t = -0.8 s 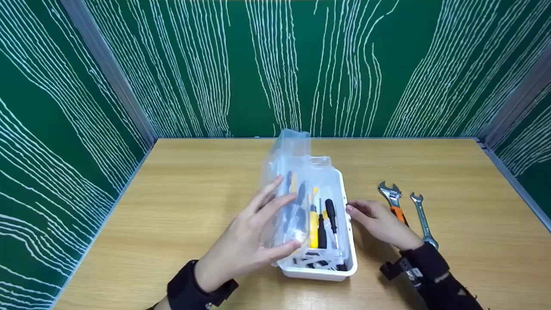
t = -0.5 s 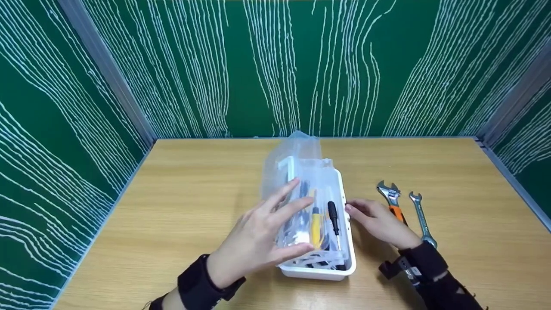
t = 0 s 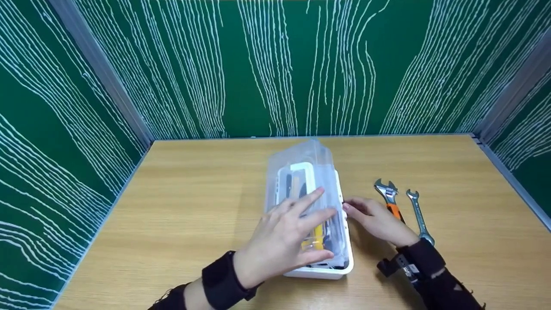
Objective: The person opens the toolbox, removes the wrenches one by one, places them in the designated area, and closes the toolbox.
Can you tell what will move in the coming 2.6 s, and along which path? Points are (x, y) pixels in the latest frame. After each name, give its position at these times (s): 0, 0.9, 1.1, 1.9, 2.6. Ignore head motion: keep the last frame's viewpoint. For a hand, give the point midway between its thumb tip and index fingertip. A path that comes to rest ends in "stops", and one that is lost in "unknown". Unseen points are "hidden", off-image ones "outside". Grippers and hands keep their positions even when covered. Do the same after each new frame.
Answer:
left hand: (348, 231) (363, 246) (361, 243) (298, 190) (298, 190)

